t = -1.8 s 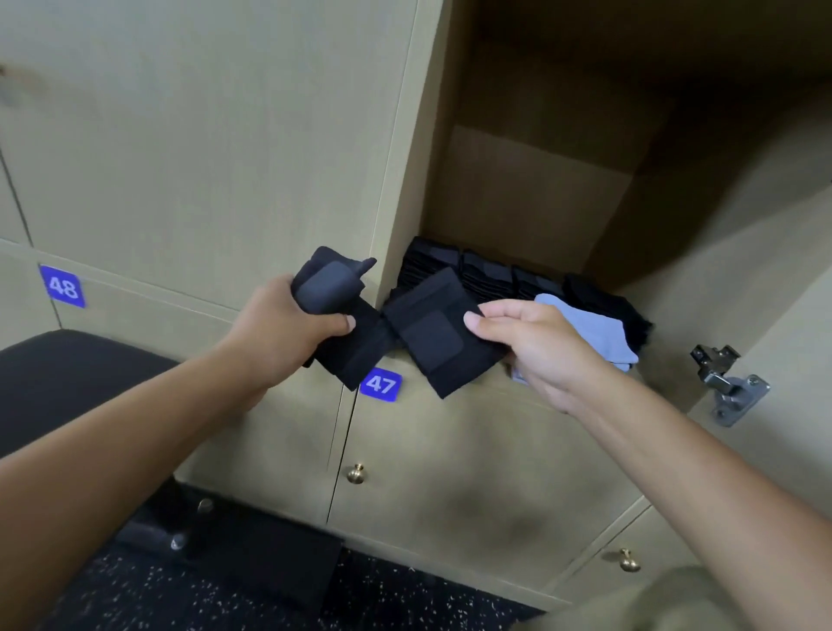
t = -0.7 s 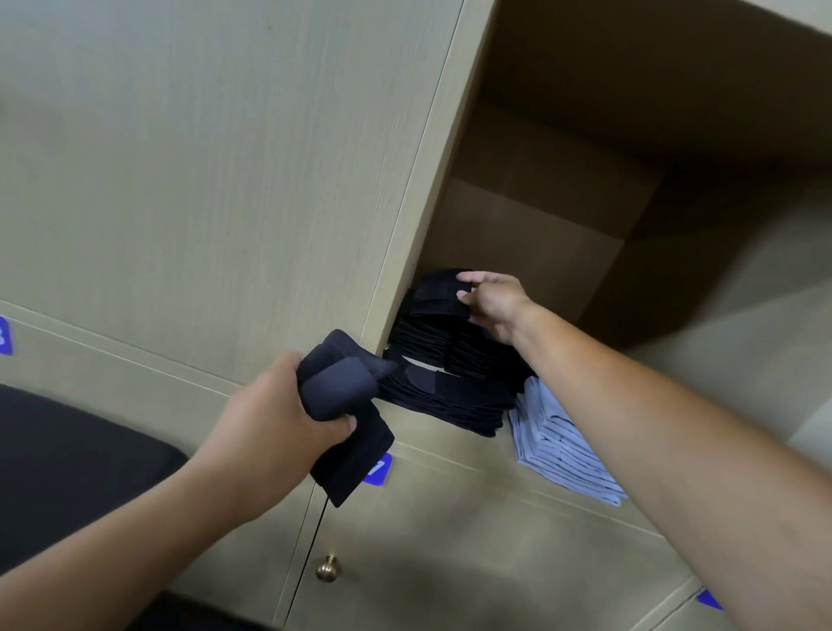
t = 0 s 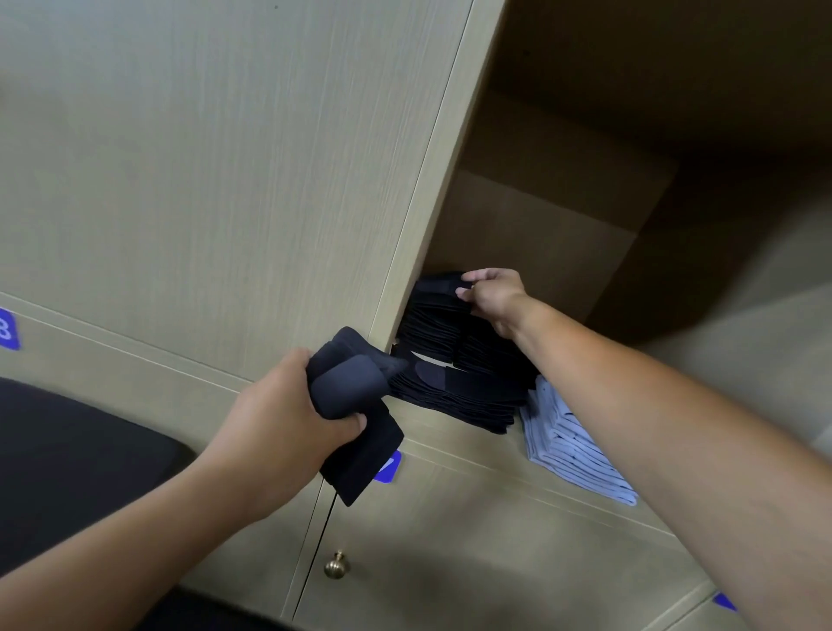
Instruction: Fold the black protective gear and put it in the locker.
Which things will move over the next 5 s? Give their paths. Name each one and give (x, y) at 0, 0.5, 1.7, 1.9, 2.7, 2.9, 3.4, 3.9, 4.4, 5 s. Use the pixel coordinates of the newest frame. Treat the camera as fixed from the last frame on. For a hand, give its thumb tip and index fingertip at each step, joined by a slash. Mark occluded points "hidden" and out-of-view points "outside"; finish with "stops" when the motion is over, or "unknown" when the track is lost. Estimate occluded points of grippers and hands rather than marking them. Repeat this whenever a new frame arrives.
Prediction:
black wrist wrap: (363, 454) (361, 455) (442, 404) (425, 410) (428, 449) (461, 421) (541, 303) (508, 311) (502, 316) (502, 316)
black wrist wrap: (350, 375) (343, 370) (342, 376) (323, 364) (329, 349) (338, 361) (371, 378) (392, 390) (394, 392) (407, 391)
left hand: (362, 414)/(337, 387) (362, 412)/(339, 381) (395, 374)/(390, 377) (390, 370)/(386, 370) (378, 399)/(362, 366) (383, 406)/(355, 372) (421, 428)/(379, 396) (432, 443)/(389, 406) (430, 444)/(392, 403) (451, 453)/(406, 384)
right hand: (456, 296)/(458, 284) (464, 291)/(466, 291) (438, 414)/(442, 398) (410, 444)/(416, 400) (434, 440)/(432, 409) (465, 407)/(462, 385) (546, 301)/(542, 287) (523, 311)/(513, 296) (516, 314)/(512, 310) (467, 324)/(452, 336)

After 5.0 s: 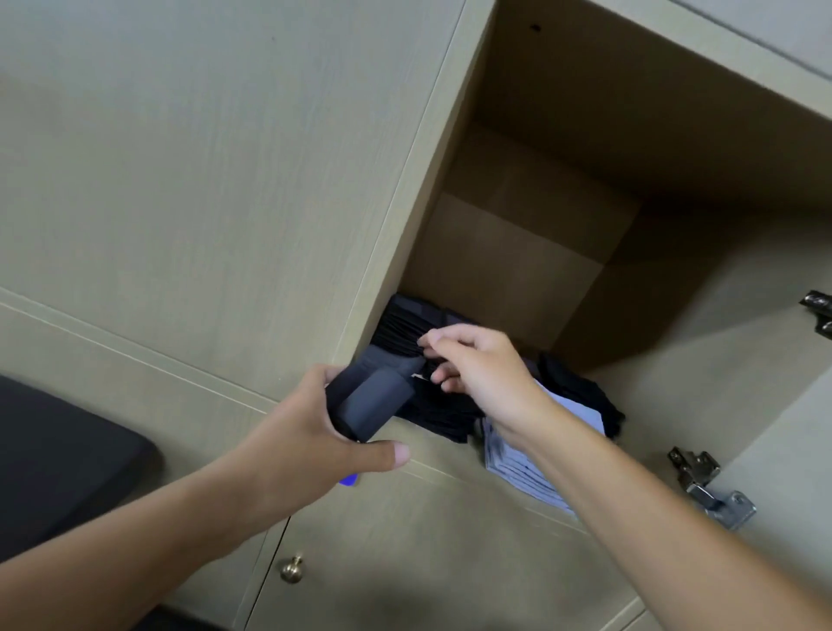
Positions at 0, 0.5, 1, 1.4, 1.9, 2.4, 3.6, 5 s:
black wrist wrap: (372, 393) (394, 425) (412, 408) (406, 407) (407, 426) (466, 390) (527, 343) (520, 355)
left hand: (407, 452)/(372, 387) (437, 520)/(384, 349) (406, 454)/(370, 409) (380, 420)/(365, 405) (380, 400)/(370, 387) (406, 410)/(399, 389) (395, 460)/(388, 444) (381, 473)/(375, 456)
right hand: (434, 336)/(420, 346) (403, 429)/(391, 403) (415, 432)/(420, 399) (441, 392)/(448, 392) (433, 435)/(421, 416) (499, 385)/(480, 373) (542, 352)/(534, 338) (538, 351)/(539, 352)

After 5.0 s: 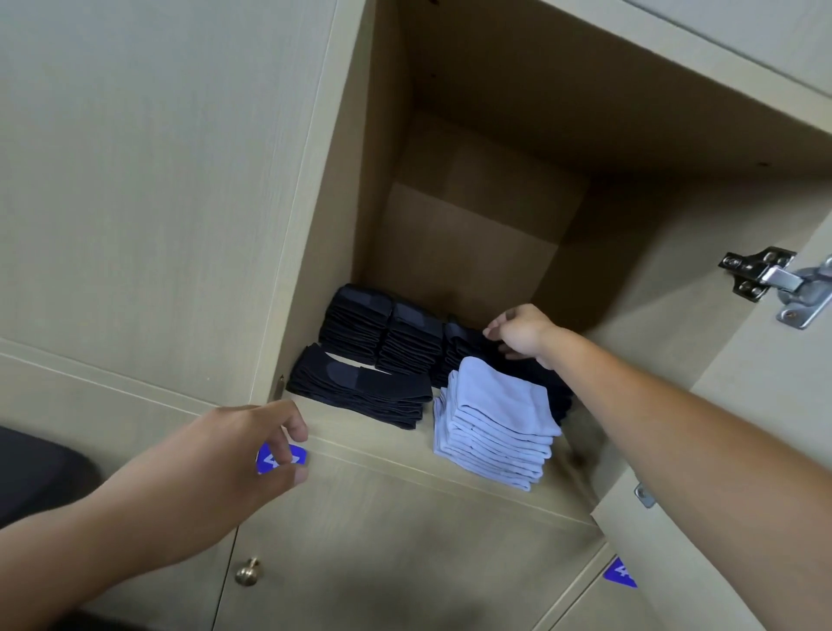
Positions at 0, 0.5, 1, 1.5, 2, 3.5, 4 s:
left hand: (310, 464)/(302, 448) (274, 461)/(264, 451) (60, 472)/(41, 465) unknown
right hand: (487, 333)/(489, 334) (444, 340)/(437, 334) (338, 424)/(329, 400) (68, 486)/(60, 454) unknown

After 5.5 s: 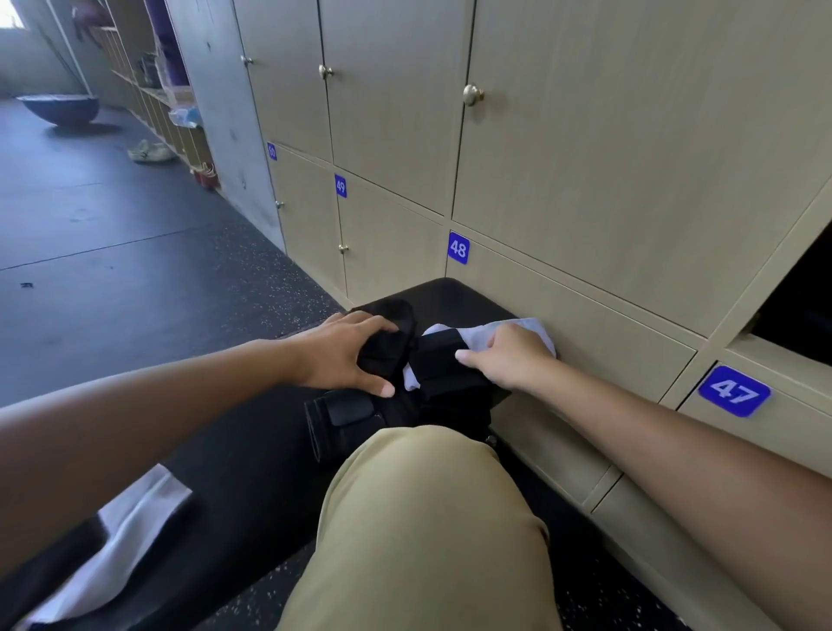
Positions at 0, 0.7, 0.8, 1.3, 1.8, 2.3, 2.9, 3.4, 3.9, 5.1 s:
black wrist wrap: (442, 359) (440, 360) (439, 363) (457, 322) (452, 302) (439, 280) (408, 269) (526, 266) (768, 279) outside
black wrist wrap: hidden hidden hidden hidden (493, 332) (470, 251) (505, 219) (549, 178) outside outside
black wrist wrap: (386, 333) (384, 332) (382, 329) (376, 337) (355, 318) (358, 265) hidden hidden hidden (794, 267)
left hand: (391, 390)/(395, 323) (389, 331)/(395, 300) (387, 360)/(390, 327) (393, 446)/(386, 366) (355, 306)/(354, 320) (356, 238)/(361, 259) (401, 221)/(433, 254) (515, 249)/(525, 243) (763, 261)/(761, 252) outside
right hand: (456, 352)/(487, 354) (446, 365)/(471, 363) (439, 359)/(474, 352) (467, 326)/(477, 325) (476, 299)/(483, 290) (450, 262)/(468, 250) (422, 234)/(426, 234) (577, 248)/(590, 211) (784, 268)/(792, 258) outside

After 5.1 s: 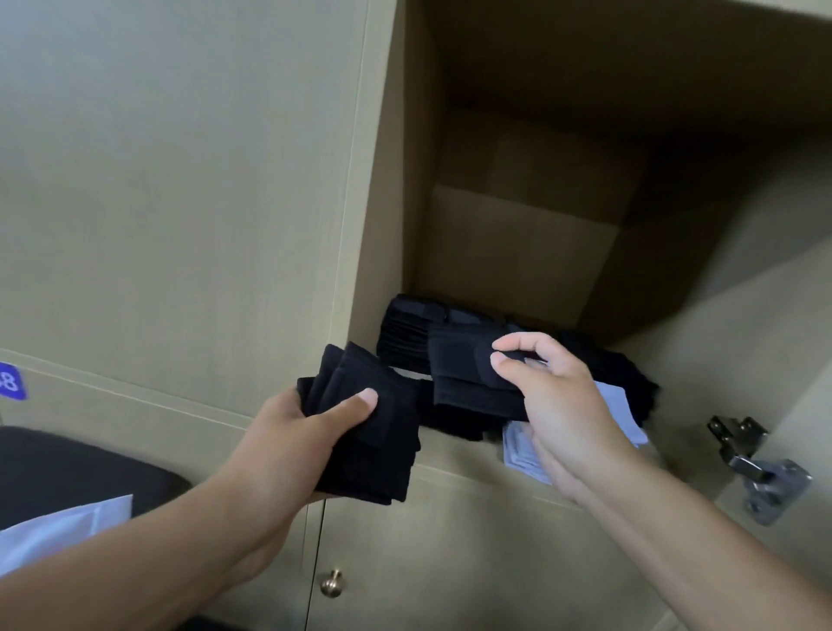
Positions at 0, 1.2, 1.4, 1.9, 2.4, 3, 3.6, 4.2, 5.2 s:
black wrist wrap: (476, 371) (419, 300) stops
black wrist wrap: (373, 423) (353, 428) (351, 429) (335, 424) (368, 436) (400, 448) (385, 420) (411, 433) (478, 316)
black wrist wrap: (328, 371) (328, 374) (328, 375) (301, 372) (357, 494) (352, 465) (350, 460) (353, 458) (378, 440)
black wrist wrap: (309, 394) (307, 392) (305, 393) (282, 391) (344, 514) (355, 518) (347, 493) (348, 499) (356, 501)
left hand: (374, 393)/(373, 389) (366, 404)/(363, 401) (365, 405)/(362, 402) (351, 393)/(347, 391) (355, 383)/(372, 410) (330, 411)/(364, 436) (367, 415)/(369, 416) (371, 405)/(375, 414) (372, 410)/(375, 416)
right hand: (492, 358)/(490, 351) (443, 298)/(434, 284) (436, 297)/(435, 288) (424, 285)/(421, 281) (384, 393)/(378, 379) (414, 402)/(421, 401) (416, 432)/(413, 372) (434, 418)/(414, 393) (499, 317)/(489, 297)

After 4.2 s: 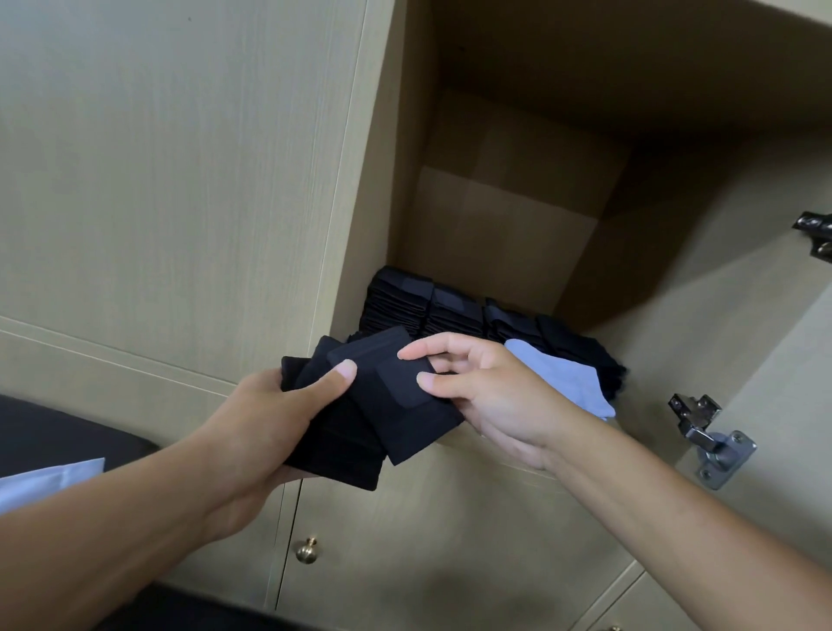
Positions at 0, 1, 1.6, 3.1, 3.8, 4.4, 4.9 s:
black wrist wrap: (398, 393) (462, 295) stops
black wrist wrap: (338, 419) (363, 404) (362, 401) (373, 365) (407, 389) (452, 338) (530, 284)
black wrist wrap: (333, 458) (340, 462) (338, 461) (357, 418) (367, 441) (388, 402) (408, 400)
left hand: (358, 368)/(361, 378) (358, 375)/(360, 382) (358, 374)/(357, 382) (323, 350)/(355, 369) (375, 384)/(376, 392) (368, 369)/(381, 377) (386, 362)/(406, 367)
right hand: (418, 385)/(400, 360) (481, 297)/(472, 278) (462, 303)/(469, 285) (422, 367)/(417, 376) (451, 350)/(425, 389) (473, 332)/(473, 321) (553, 285)/(545, 270)

